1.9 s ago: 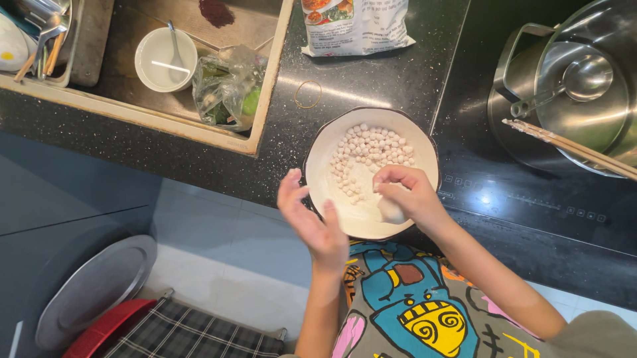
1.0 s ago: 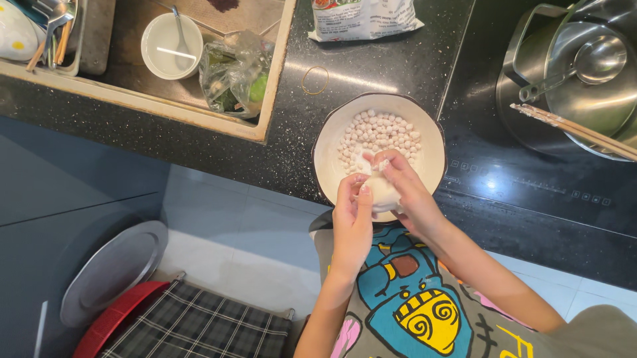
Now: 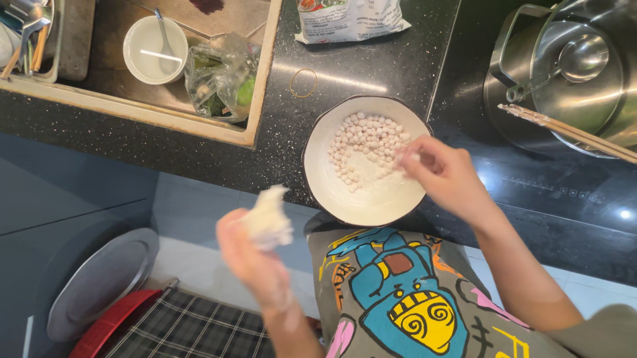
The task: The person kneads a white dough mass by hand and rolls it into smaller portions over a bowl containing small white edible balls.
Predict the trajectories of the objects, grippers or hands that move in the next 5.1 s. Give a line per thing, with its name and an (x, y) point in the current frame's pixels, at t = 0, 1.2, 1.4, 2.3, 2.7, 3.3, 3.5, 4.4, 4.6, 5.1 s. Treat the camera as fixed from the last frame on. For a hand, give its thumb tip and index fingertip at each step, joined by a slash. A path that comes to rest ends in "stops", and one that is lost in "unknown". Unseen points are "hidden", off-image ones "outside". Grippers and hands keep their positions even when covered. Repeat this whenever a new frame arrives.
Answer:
white dough lump: (267, 221) (318, 210) (319, 210) (329, 207) (368, 198) (380, 186) (365, 201) (354, 218) (345, 215) (336, 201)
left hand: (244, 218)/(257, 210) (288, 198)/(302, 196) (291, 198)/(304, 196) (296, 206)/(312, 193) (313, 217)/(355, 184) (328, 222)/(335, 173) (321, 217)/(342, 172) (308, 213)/(337, 172) (308, 217)/(326, 183) (289, 234)/(303, 194)
right hand: (405, 158)/(402, 158) (369, 170)/(353, 148) (369, 177)/(358, 159) (372, 169)/(353, 160) (378, 160)/(387, 177) (394, 156)/(412, 182) (359, 199)/(380, 219) (343, 210)/(349, 224) (347, 203)/(352, 218) (384, 190)/(387, 132)

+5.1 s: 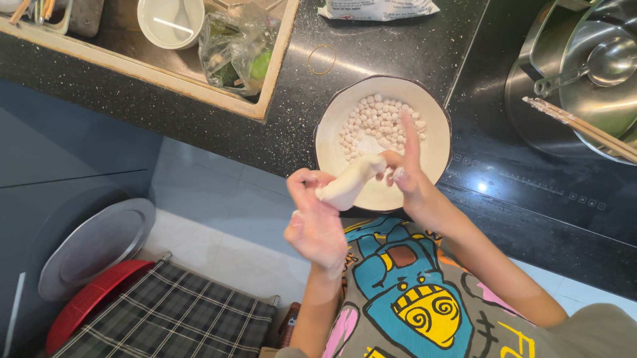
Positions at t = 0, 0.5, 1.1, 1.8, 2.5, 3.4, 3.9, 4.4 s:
white dough lump: (348, 184) (345, 189) (384, 202) (368, 192) (377, 199) (356, 187) (378, 193) (360, 185)
left hand: (300, 212)/(314, 174) (317, 240)/(316, 187) (364, 248)/(356, 190) (338, 232)/(331, 179) (381, 262)/(355, 197) (332, 226)/(300, 139) (375, 223)/(363, 168) (296, 206)/(344, 165)
right hand: (400, 176)/(405, 119) (410, 177)/(398, 151) (407, 166)/(400, 173) (397, 159)/(371, 143) (388, 166)/(377, 183) (378, 226)/(390, 146) (418, 148)/(393, 89) (360, 207)/(360, 162)

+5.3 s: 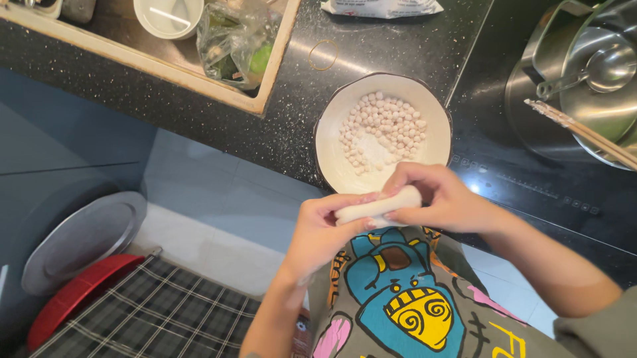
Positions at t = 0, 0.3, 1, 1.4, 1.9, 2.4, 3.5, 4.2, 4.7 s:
white dough lump: (378, 208) (376, 209) (381, 187) (351, 177) (355, 198) (393, 200) (446, 173) (450, 175) (452, 172)
pile of small white balls: (383, 127) (383, 127) (383, 127) (383, 127) (383, 127) (383, 127) (397, 128) (393, 143) (389, 151)
left hand: (372, 223)/(373, 196) (329, 235)/(334, 213) (295, 200)/(358, 217) (327, 189)/(358, 165) (349, 203)/(346, 178) (412, 241)/(388, 184) (407, 156)/(393, 129) (386, 175)/(382, 172) (398, 166)/(391, 151)
right hand: (395, 217)/(393, 200) (434, 204)/(431, 193) (412, 146)/(429, 84) (377, 233)/(363, 226) (422, 167)/(432, 132) (403, 163)/(394, 178) (474, 139)/(488, 117) (468, 142)/(481, 122) (478, 141)/(495, 127)

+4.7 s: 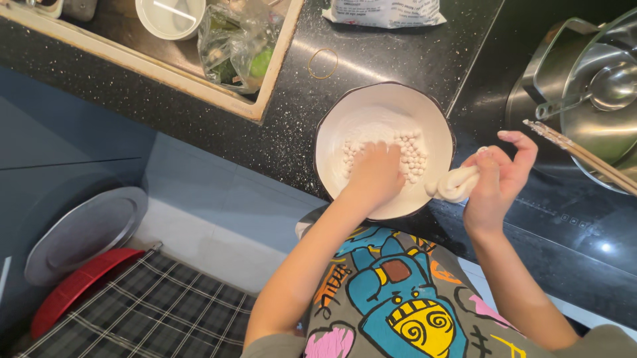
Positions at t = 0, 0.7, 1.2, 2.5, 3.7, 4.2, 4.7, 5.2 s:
white dough lump: (456, 184) (448, 181) (443, 168) (321, 166) (411, 130) (409, 130) (365, 145) (361, 140)
pile of small white balls: (392, 158) (401, 161) (401, 162) (386, 178) (386, 178) (394, 174) (388, 177) (393, 185)
left hand: (401, 174)/(394, 158) (398, 183)/(389, 175) (395, 179)/(380, 156) (316, 170)/(313, 152) (361, 172)/(322, 131) (378, 151)/(379, 142) (393, 186)/(394, 172) (371, 175)/(366, 170)
right hand: (484, 153)/(502, 141) (474, 150)/(484, 142) (461, 144)/(447, 130) (476, 176)/(438, 126) (415, 141)/(434, 106) (411, 138)/(427, 116) (368, 139)/(373, 129) (351, 144)/(380, 108)

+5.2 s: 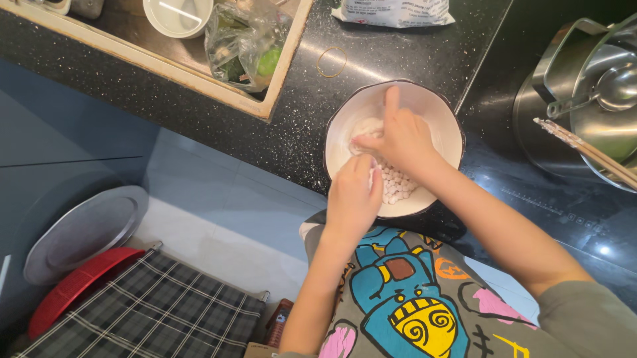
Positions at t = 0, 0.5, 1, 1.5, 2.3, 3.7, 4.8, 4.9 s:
white dough lump: (366, 137) (390, 147) (350, 156) (392, 142) (407, 131) hidden (369, 120) (359, 125)
pile of small white balls: (393, 183) (393, 183) (393, 183) (393, 183) (409, 165) (393, 159) (394, 167) (393, 170)
left hand: (377, 172)/(372, 167) (395, 156)/(375, 130) (346, 133)/(339, 128) (350, 151)/(353, 135) (408, 174)/(402, 160) (420, 179)/(408, 161) (416, 182)/(408, 162) (418, 183)/(410, 166)
right hand: (357, 141)/(386, 105) (387, 144)/(390, 131) (467, 152)/(422, 137) (407, 155)/(418, 128) (415, 133)/(428, 119) (342, 138)/(364, 149) (377, 131)/(377, 120) (363, 143)/(372, 128)

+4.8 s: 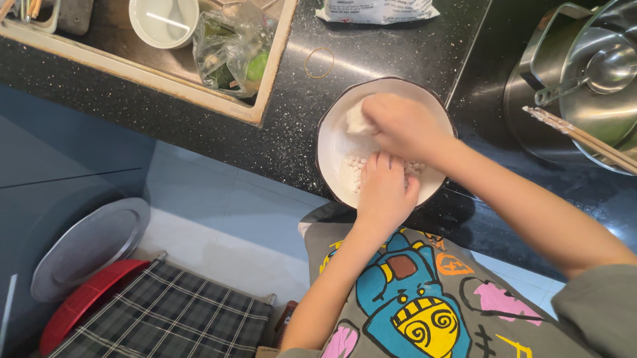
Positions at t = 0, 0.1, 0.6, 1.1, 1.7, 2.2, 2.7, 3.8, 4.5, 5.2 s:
white dough lump: (359, 119) (350, 125) (344, 138) (348, 139) (370, 139) (392, 143) (374, 166) (371, 168) (369, 168) (377, 172)
pile of small white balls: (384, 167) (383, 169) (381, 171) (383, 166) (396, 193) stops
left hand: (410, 179)/(402, 159) (412, 180)/(404, 164) (415, 183)/(404, 165) (415, 180)/(402, 159) (403, 174)/(399, 173) (378, 161)/(359, 147) (340, 158)/(359, 155) (323, 156)/(348, 166) (367, 177)/(371, 169) (359, 146)/(356, 176)
right hand: (368, 130)/(368, 118) (356, 143)/(364, 127) (341, 160)/(360, 160) (353, 142)/(358, 142) (370, 155)/(376, 125) (399, 145)/(402, 126) (377, 142)/(389, 139) (395, 123)/(384, 115) (373, 156)/(374, 149) (384, 147)/(391, 169)

